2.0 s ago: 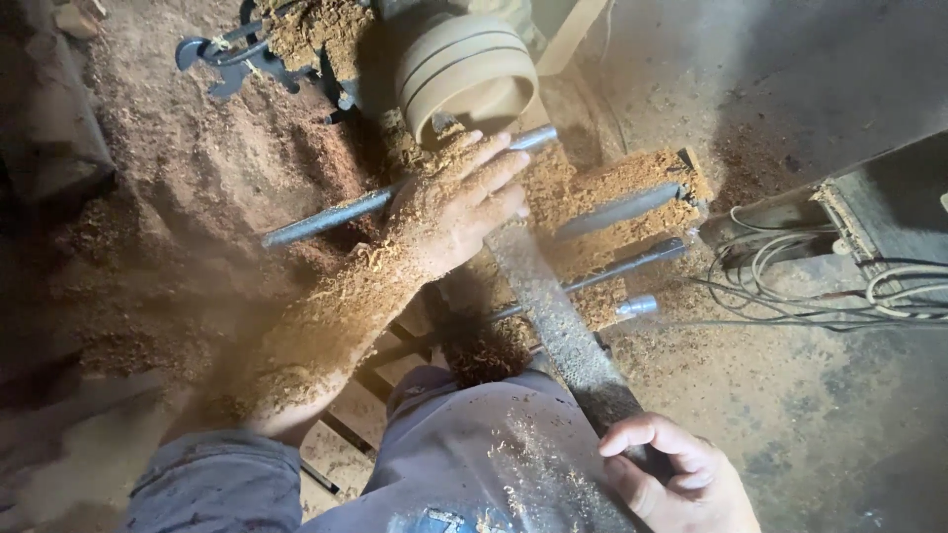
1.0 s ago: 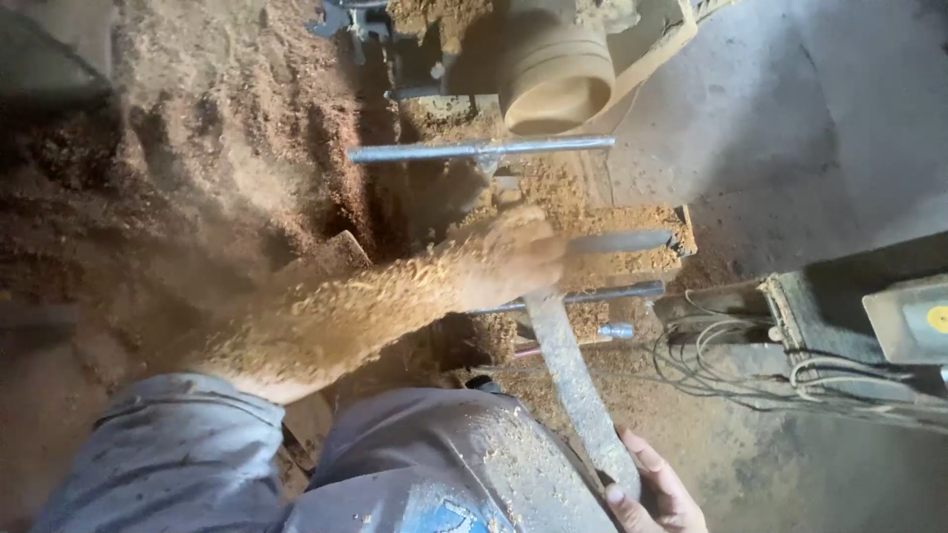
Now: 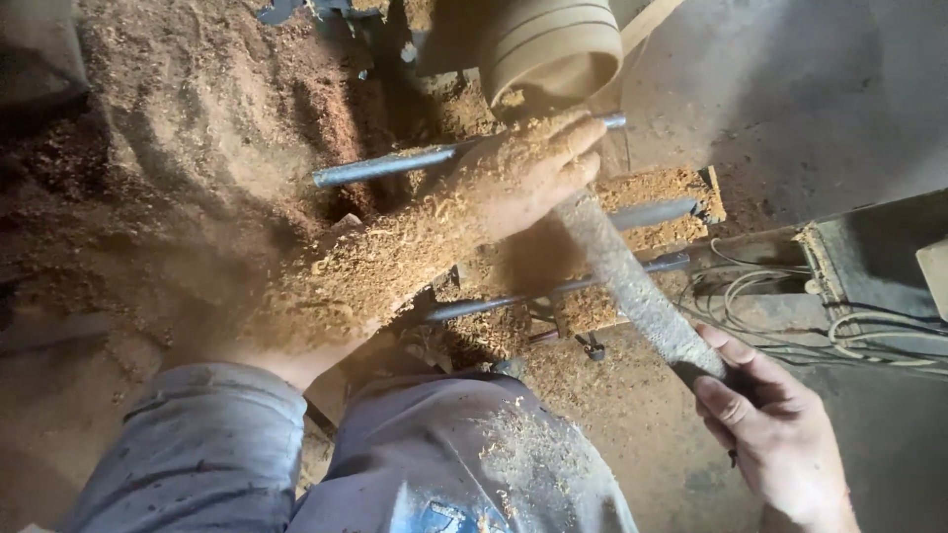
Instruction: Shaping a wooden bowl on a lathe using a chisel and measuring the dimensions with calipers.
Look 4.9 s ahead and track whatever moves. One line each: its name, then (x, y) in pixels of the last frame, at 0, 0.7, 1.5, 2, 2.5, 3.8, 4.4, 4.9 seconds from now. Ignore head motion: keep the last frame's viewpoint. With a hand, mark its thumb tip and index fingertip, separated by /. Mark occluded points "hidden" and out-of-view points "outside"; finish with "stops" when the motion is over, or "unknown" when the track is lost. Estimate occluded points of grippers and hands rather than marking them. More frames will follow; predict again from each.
long wide rasp-textured chisel: (619, 274) (633, 249) (628, 259) (629, 257) (622, 259) stops
left hand: (561, 160)/(589, 150) (537, 97)/(531, 99) (585, 175)/(584, 158) (567, 161)/(586, 153) (552, 161)/(579, 160) (569, 156)/(589, 150) (557, 132)/(556, 131) (532, 145)/(544, 134)
right hand: (704, 386)/(705, 332) (726, 358)/(721, 309) (722, 370)/(717, 318) (717, 367)/(712, 319) (706, 368)/(705, 318) (696, 371)/(701, 322) (694, 371)/(696, 325) (710, 363)/(706, 313)

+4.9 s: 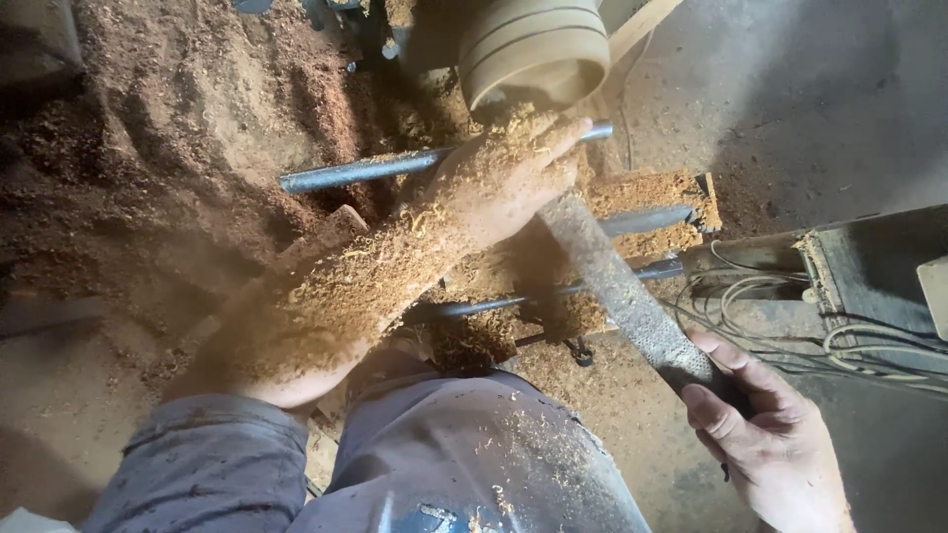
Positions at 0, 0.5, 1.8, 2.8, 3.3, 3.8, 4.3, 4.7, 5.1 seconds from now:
long wide rasp-textured chisel: (604, 274) (607, 273) (553, 408) (260, 459) (115, 480) (131, 407) (161, 269) (136, 164) (108, 140)
left hand: (520, 156)/(532, 145) (537, 178)/(569, 167) (498, 343)/(479, 333) (204, 527)/(225, 464) (140, 504)/(134, 526) unknown
right hand: (691, 394)/(691, 339) (694, 396)/(692, 348) (641, 485)/(629, 482) (466, 503)/(465, 474) outside/(165, 490) (263, 473)/(268, 431) (320, 446)/(333, 406) (222, 327)/(254, 294) (122, 85)/(121, 56)

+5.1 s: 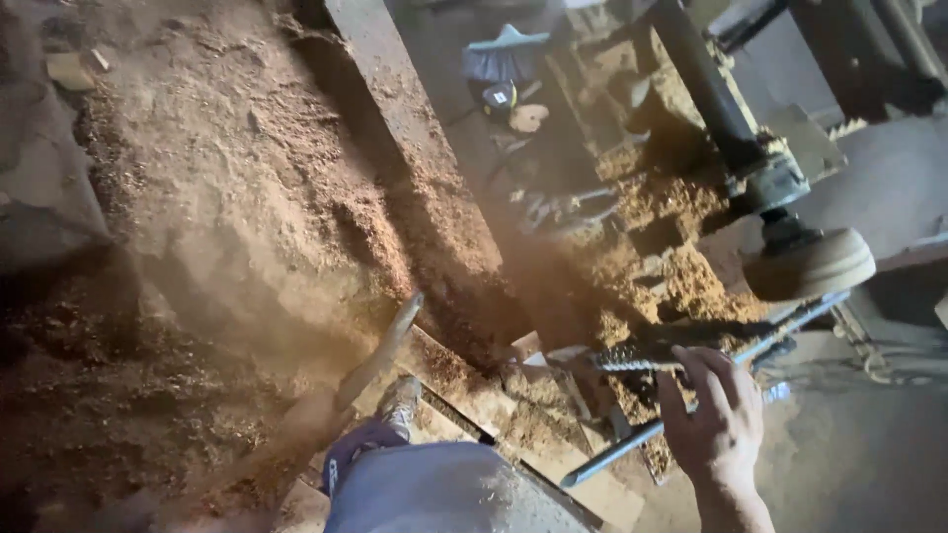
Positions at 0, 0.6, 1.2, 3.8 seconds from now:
long wide rasp-textured chisel: (378, 355) (493, 328) (647, 267) outside
steel bar lathe tool rest: (770, 338) (770, 338) (770, 338) (754, 366)
left hand: (357, 409)/(345, 404) (444, 414)/(428, 385) (600, 296)/(600, 267) outside
right hand: (671, 371)/(678, 353) (683, 364)/(694, 370) (708, 347)/(711, 370) (720, 355)/(707, 368)

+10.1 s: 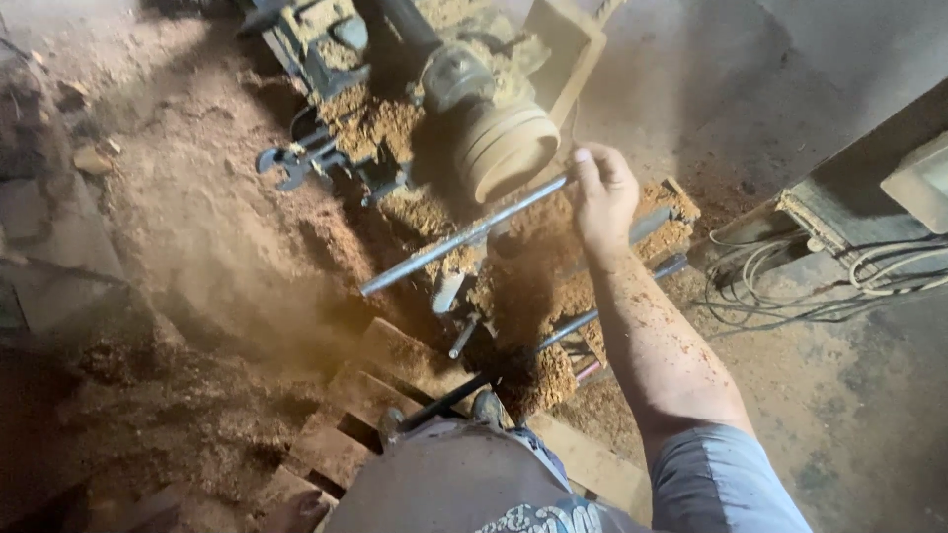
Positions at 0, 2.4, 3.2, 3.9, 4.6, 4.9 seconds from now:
short narrow flat steel chisel: hidden hidden (319, 290) (550, 321) (540, 291) (541, 284)
right hand: (580, 154)/(572, 154) (564, 481)/(563, 468) (572, 397)/(564, 380) (563, 345)/(542, 346) (555, 315)/(541, 336) (558, 306)/(548, 335)

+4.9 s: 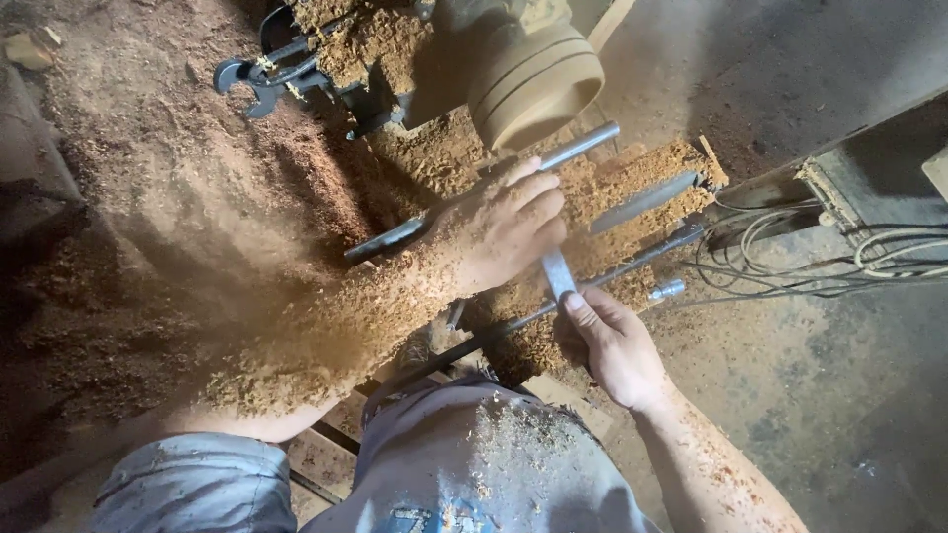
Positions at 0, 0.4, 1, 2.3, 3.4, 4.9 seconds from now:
short narrow flat steel chisel: (555, 271) (556, 267) (556, 263) (557, 262) (596, 243) (626, 178)
left hand: (562, 226)/(570, 221) (562, 209)/(566, 217) (569, 198)/(554, 227) (567, 206)/(540, 235) (587, 185)/(594, 190) (594, 150)/(605, 141)
right hand: (572, 298)/(555, 327) (571, 292)/(562, 328) (571, 291)/(561, 320) (573, 290)/(559, 319) (609, 285)/(603, 283) (649, 196)/(631, 187)

